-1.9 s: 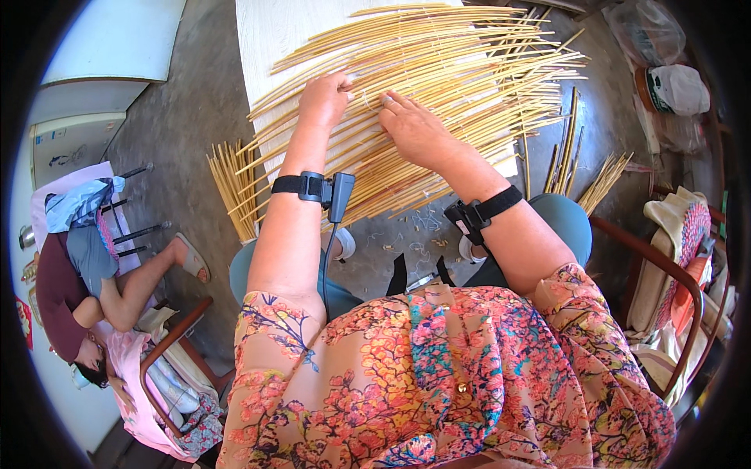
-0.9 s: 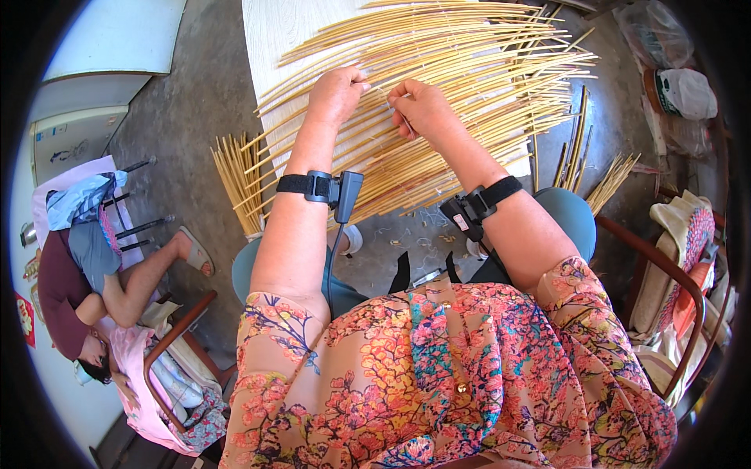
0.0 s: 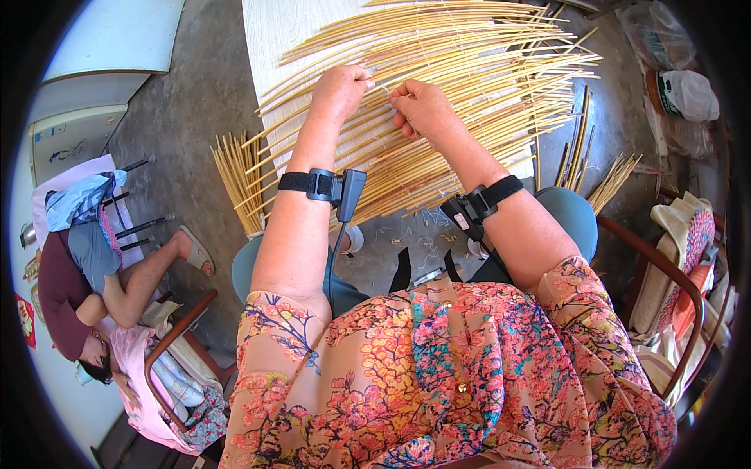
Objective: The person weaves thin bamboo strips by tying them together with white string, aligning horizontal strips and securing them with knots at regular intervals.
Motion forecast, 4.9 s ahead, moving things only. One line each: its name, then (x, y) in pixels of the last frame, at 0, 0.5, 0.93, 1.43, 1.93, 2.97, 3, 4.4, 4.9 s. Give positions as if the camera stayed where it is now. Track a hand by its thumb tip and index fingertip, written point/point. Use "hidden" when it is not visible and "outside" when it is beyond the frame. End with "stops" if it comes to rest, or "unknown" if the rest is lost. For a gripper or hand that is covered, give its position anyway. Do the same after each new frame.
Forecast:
white string: (384, 103) (383, 104) (383, 105) (384, 105) (387, 105) (383, 102) (382, 102) (399, 88) (410, 71)
left hand: (373, 83)/(366, 82) (373, 84)/(367, 84) (372, 84)/(365, 85) (373, 85)/(367, 82) (376, 85)/(371, 83) (385, 90)/(382, 86) (384, 90)/(382, 86) (386, 93)/(381, 86) (382, 96)/(380, 91)

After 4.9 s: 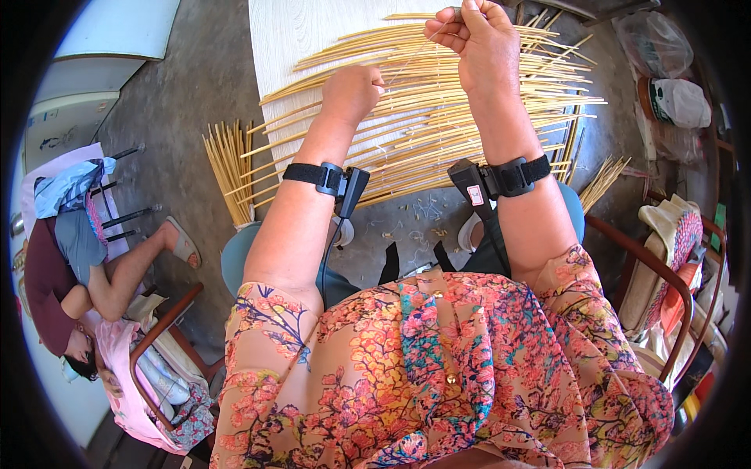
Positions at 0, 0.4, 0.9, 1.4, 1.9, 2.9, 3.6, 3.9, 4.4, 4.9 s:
white string: (411, 63) (401, 61) (406, 59) (397, 83) (384, 83) (388, 86) (396, 78) (404, 79) (419, 78) (420, 76)
left hand: (380, 87)/(378, 83) (376, 85)/(372, 80) (373, 72)/(374, 70) (386, 85)/(382, 95) (376, 78)/(371, 80) (373, 81)/(373, 81) (388, 82)/(387, 77) (384, 86)/(389, 85) (378, 86)/(382, 85) (376, 89)/(380, 89)
right hand: outside/(462, 7) (468, 8)/(458, 15) (464, 18)/(455, 24) (413, 40)/(404, 46) (403, 73)/(398, 69) (395, 65)/(396, 62) (415, 55)/(413, 58) (440, 53)/(437, 53) (484, 59)/(474, 60) (482, 40)/(477, 43)

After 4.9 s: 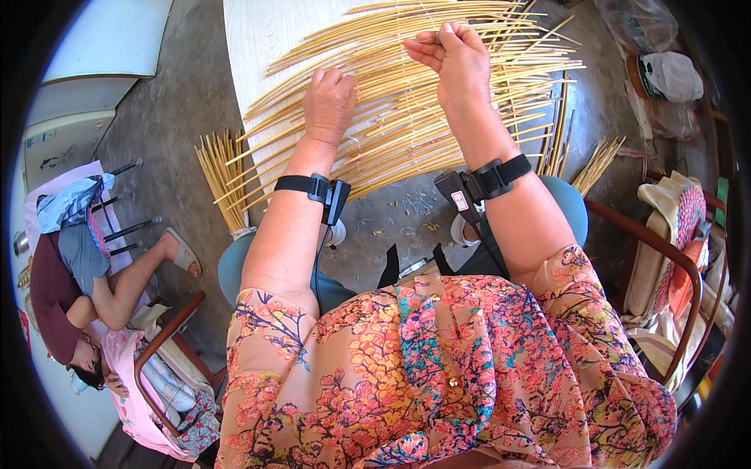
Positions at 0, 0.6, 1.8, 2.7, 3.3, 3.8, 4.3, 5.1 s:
white string: (387, 68) (385, 79) (359, 97) (358, 98) (362, 100) (364, 102) (383, 111) (378, 109)
small metal needle: hidden (429, 28) (359, 89) (359, 89) (362, 90) (365, 90) hidden hidden
right hand: (445, 26)/(441, 29) (423, 36)/(421, 45) (367, 98)/(367, 99) (367, 100)/(365, 100) (368, 97)/(367, 100) (368, 92)/(369, 97) (383, 70)/(385, 69) (361, 66)/(364, 64)

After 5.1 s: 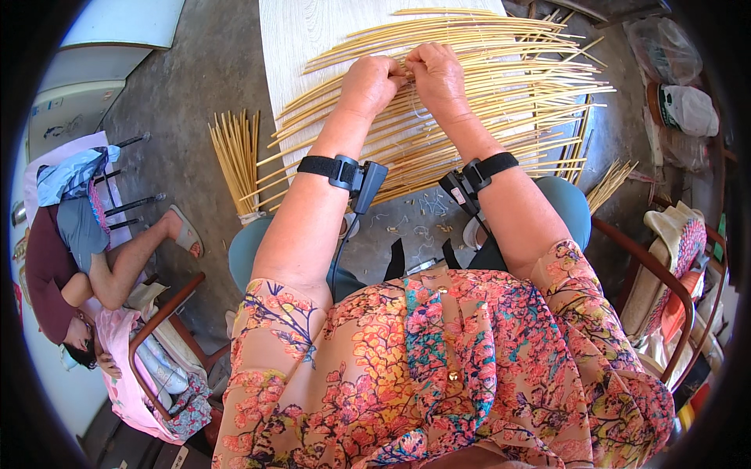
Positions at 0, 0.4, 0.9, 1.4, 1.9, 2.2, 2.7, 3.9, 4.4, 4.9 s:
white string: (419, 110) (420, 111) (417, 77) (409, 71) (401, 90) (408, 84) (397, 76) (395, 82) (408, 81) (409, 88)
left hand: (407, 80)/(401, 75) (408, 78)/(399, 74) (397, 80)/(397, 79) (386, 62)/(389, 66) (396, 72)/(393, 85) (395, 79)/(391, 84) (387, 68)/(381, 77) (391, 81)/(387, 80) (396, 82)/(396, 77) (395, 93)/(401, 83)
right hand: (407, 64)/(410, 63) (404, 70)/(409, 66) (452, 24)/(451, 28) (465, 20)/(456, 26) (422, 56)/(415, 65) (424, 74)/(422, 72) (415, 81)/(410, 80) (402, 72)/(401, 67) (422, 60)/(421, 61) (424, 62)/(424, 66)

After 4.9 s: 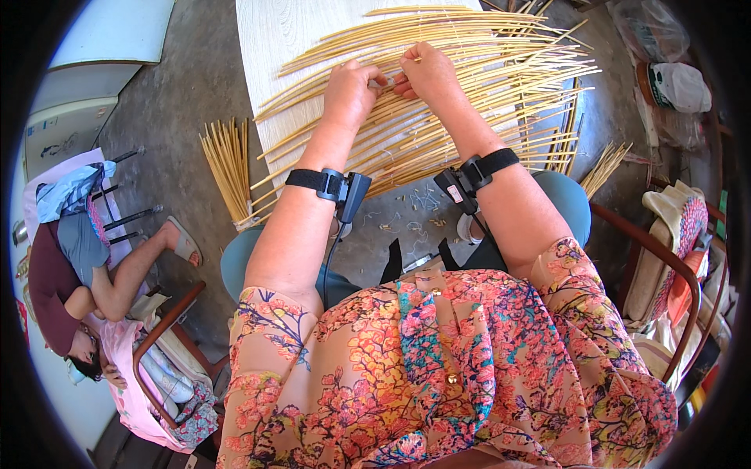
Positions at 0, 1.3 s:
white string: (388, 84) (408, 68)
left hand: (375, 91)/(381, 80) (376, 96)/(379, 96)
right hand: (401, 58)/(402, 61) (459, 26)/(457, 30)

